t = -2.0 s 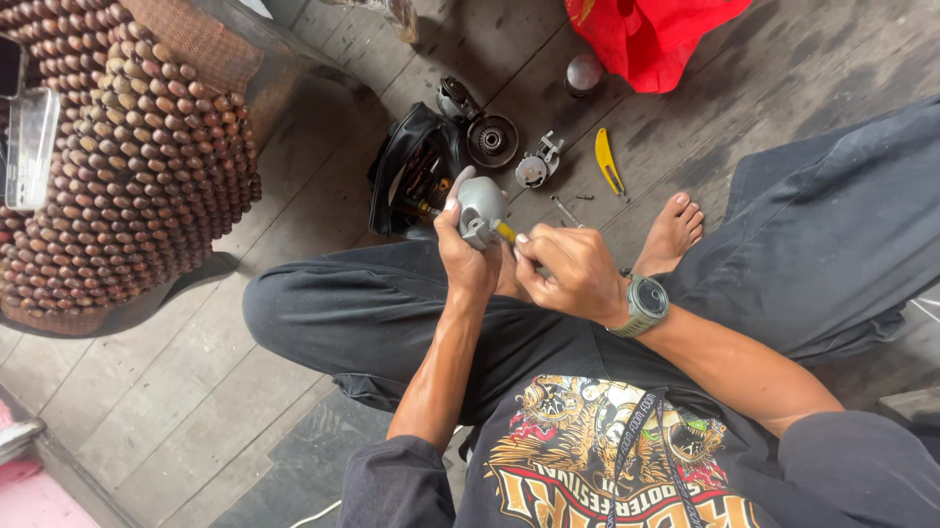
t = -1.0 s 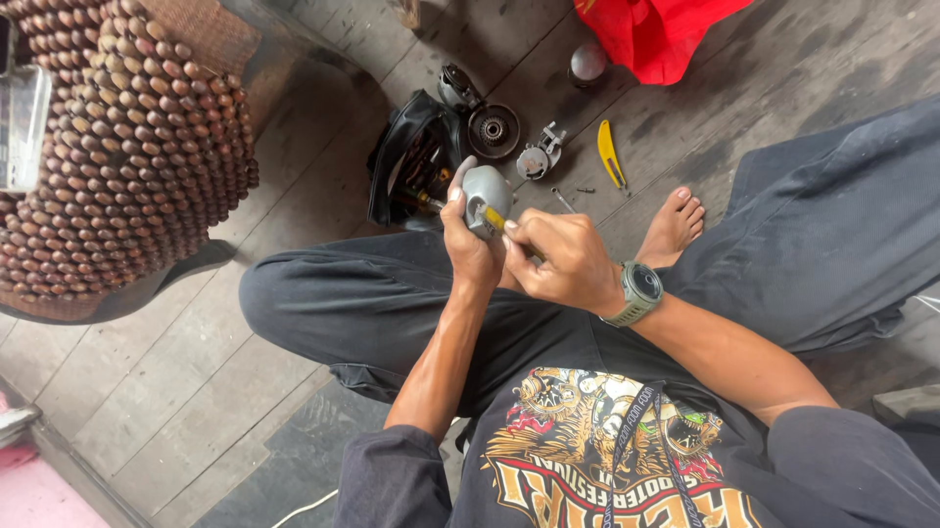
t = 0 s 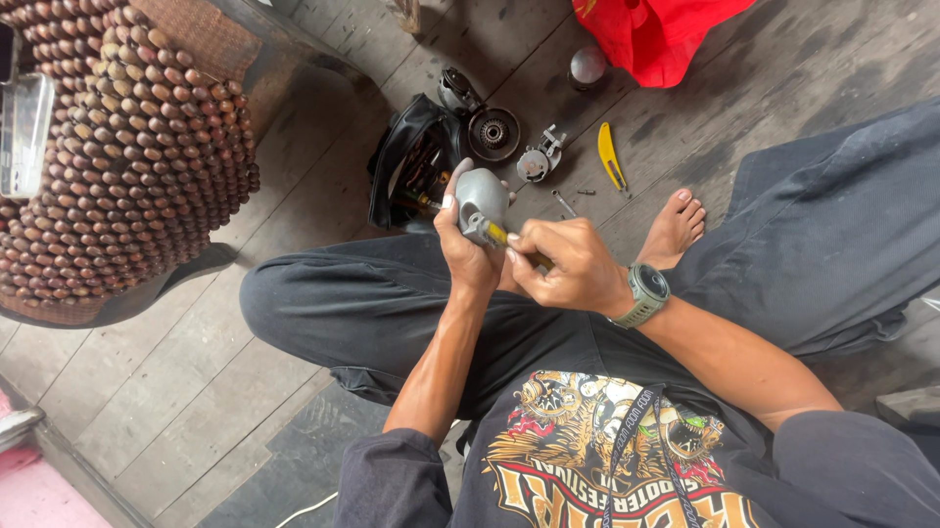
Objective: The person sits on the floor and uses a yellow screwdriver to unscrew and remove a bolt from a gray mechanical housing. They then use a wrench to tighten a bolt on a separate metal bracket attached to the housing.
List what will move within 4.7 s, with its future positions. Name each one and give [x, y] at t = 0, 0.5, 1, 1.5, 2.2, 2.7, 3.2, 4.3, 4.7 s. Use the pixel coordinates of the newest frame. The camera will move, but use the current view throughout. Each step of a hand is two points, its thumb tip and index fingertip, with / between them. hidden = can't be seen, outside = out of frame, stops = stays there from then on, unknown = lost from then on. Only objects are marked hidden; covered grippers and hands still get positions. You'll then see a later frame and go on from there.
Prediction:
yellow-handled brush tool: [526, 249] [526, 241] [528, 228] [530, 225] [523, 242] stops
right hand: [510, 247]/[522, 257] [514, 235]/[525, 248] [515, 219]/[527, 236] [519, 219]/[530, 236] [512, 238]/[523, 255] [511, 240]/[524, 258] [513, 242]/[528, 260] [511, 247]/[523, 255] [510, 246]/[522, 254]

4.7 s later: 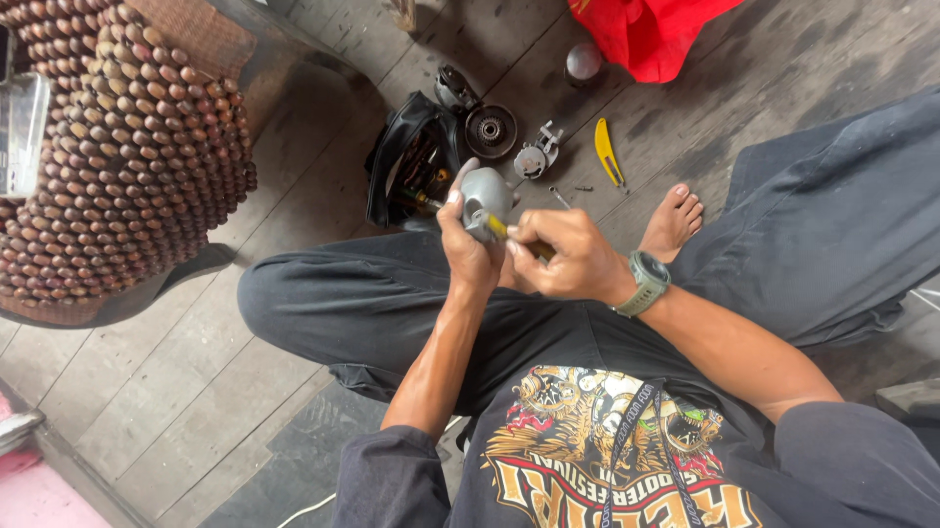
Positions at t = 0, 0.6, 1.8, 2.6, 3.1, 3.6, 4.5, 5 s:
right hand: [508, 241]/[520, 248] [508, 229]/[518, 237] [514, 224]/[527, 242] [510, 221]/[521, 237] [511, 229]/[522, 247] [516, 233]/[525, 252] [511, 243]/[520, 261] [516, 231]/[527, 251]

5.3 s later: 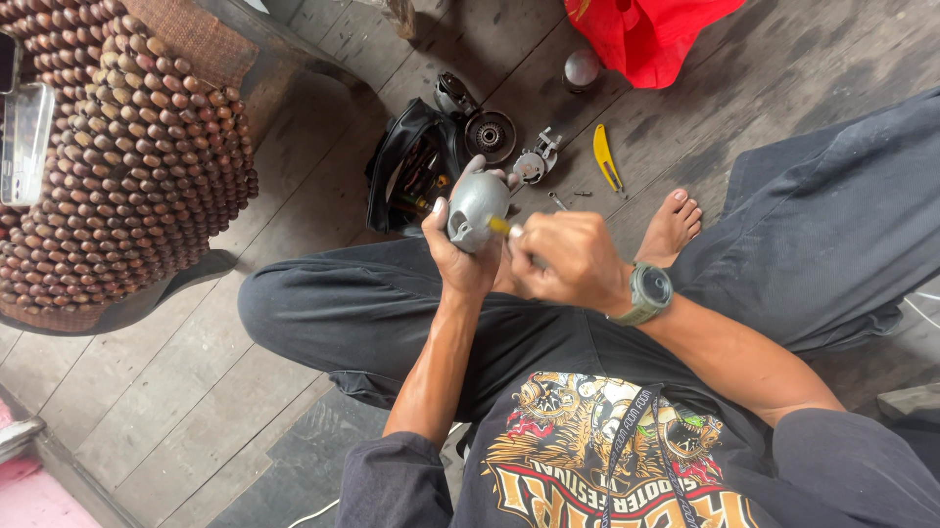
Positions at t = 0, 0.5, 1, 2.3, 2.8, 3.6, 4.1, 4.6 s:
yellow-handled brush tool: [529, 242] [527, 247] [526, 250] [533, 252] [584, 178] [567, 200] [577, 191] [562, 210]
left hand: [439, 202]/[477, 155] [442, 203]/[481, 155] [443, 205]/[481, 156] [433, 208]/[489, 162] [430, 191]/[490, 172] [461, 198]/[490, 186] [462, 202]/[490, 188] [456, 199]/[482, 180]
right hand: [513, 238]/[526, 257] [508, 246]/[529, 269] [506, 250]/[528, 271] [514, 249]/[526, 268] [571, 173]/[574, 178] [532, 216]/[538, 227] [545, 200]/[554, 215] [544, 203]/[547, 213]

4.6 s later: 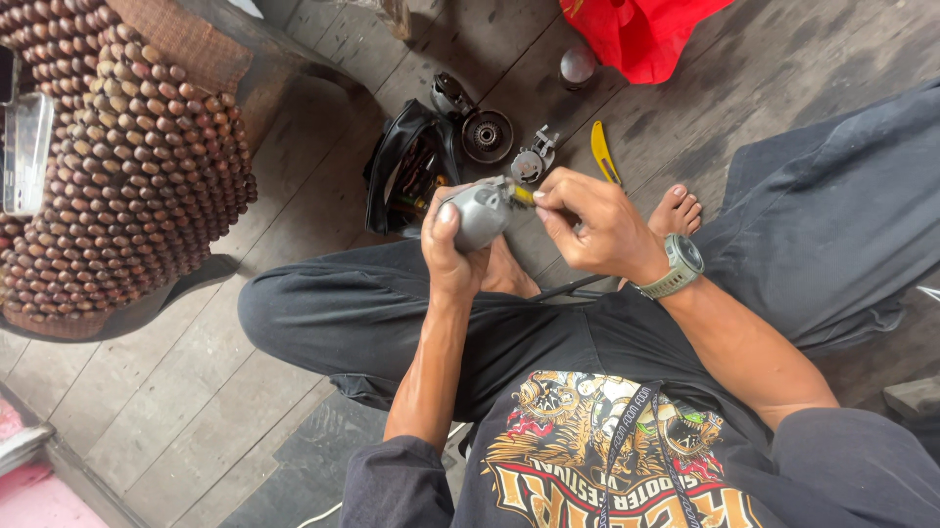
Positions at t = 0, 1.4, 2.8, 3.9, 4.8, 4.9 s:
gray metal housing: [477, 214] [484, 212] [479, 204] [510, 220] stops
yellow-handled brush tool: [558, 210] [559, 205] [590, 194] [638, 158] [612, 172] [611, 173]
left hand: [452, 200]/[478, 181] [457, 200]/[479, 186] [434, 204]/[468, 176] [541, 235]/[506, 206] stops
right hand: [540, 203]/[544, 213] [541, 198]/[541, 205] [575, 191]/[580, 190] [598, 164]/[599, 178] [576, 187]/[578, 197] [572, 186]/[575, 201]

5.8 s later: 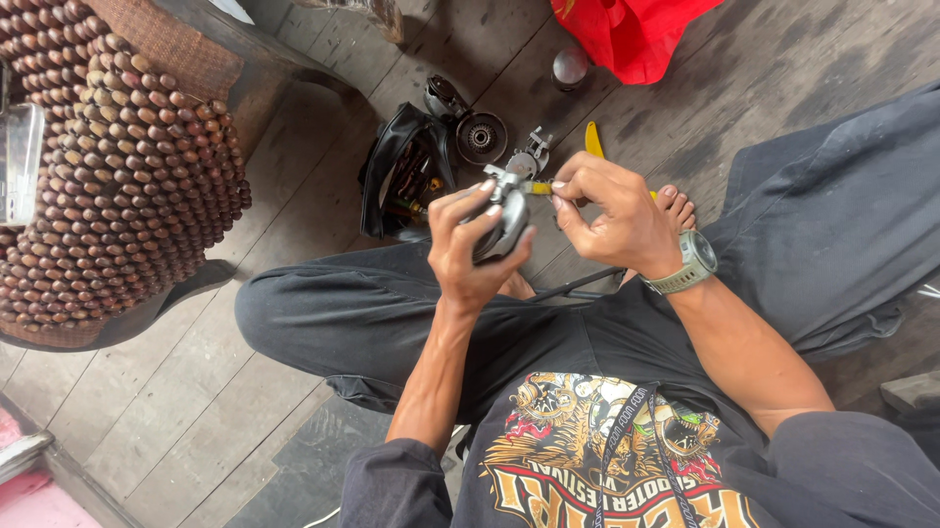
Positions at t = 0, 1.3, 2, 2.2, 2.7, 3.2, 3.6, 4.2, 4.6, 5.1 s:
gray metal housing: [501, 219] [491, 219] [503, 223] [499, 221] [517, 217] [511, 217] [514, 218] [512, 214] [514, 217] [521, 224]
yellow-handled brush tool: [587, 192] [601, 170] [591, 185] [586, 193] [615, 165] [591, 189] [611, 174] [589, 191] [577, 200] [580, 187]
left hand: [533, 224]/[500, 212] [521, 230]/[481, 202] [538, 238]/[498, 203] [535, 238]/[495, 200] [549, 249]/[510, 184] [546, 232]/[507, 194] [545, 230]/[508, 196] [545, 230]/[509, 197] [545, 231]/[513, 197] [530, 242]/[518, 204]
right hand: [555, 190]/[565, 202] [565, 179]/[570, 190] [554, 198]/[562, 213] [549, 210]/[562, 223] [580, 172]/[580, 174] [549, 214]/[563, 221] [570, 195]/[582, 207] [547, 211]/[561, 220] [535, 220]/[548, 231] [549, 220]/[567, 186]

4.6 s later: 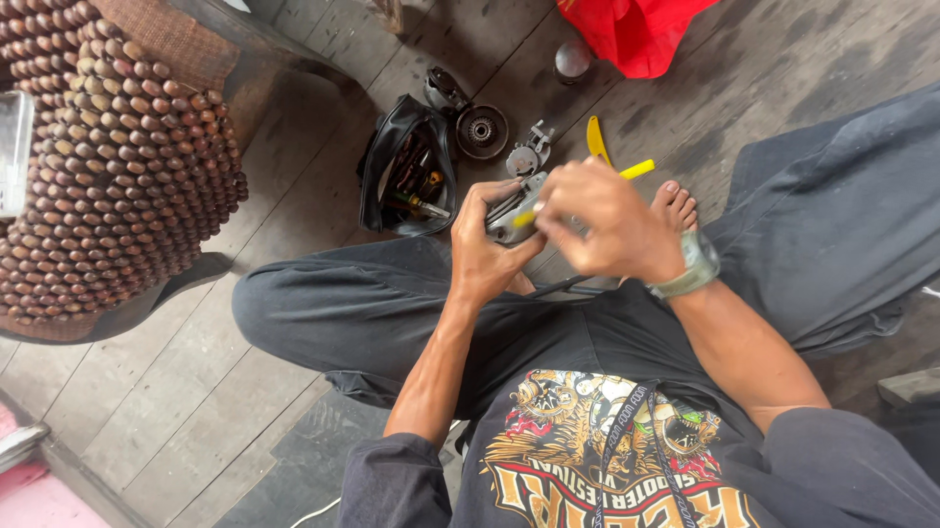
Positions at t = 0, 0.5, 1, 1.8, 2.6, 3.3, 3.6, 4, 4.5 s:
yellow-handled brush tool: [580, 195] [584, 182] [587, 189] [600, 172] [604, 175] [582, 197] [594, 189] [602, 181] [627, 155]
left hand: [548, 226]/[515, 192] [534, 238]/[521, 199] [513, 255]/[525, 206] [536, 228]/[501, 188] [535, 225]/[502, 187] [535, 226]/[503, 189] [533, 226]/[502, 192] [532, 224]/[500, 195] [533, 233]/[494, 201]
right hand: [538, 215]/[550, 226] [552, 216]/[571, 180] [554, 222]/[581, 188] [562, 189]/[568, 189] [557, 186]/[571, 199] [543, 206]/[555, 217] [546, 197]/[556, 212] [555, 192]/[569, 205] [582, 156]/[592, 165]

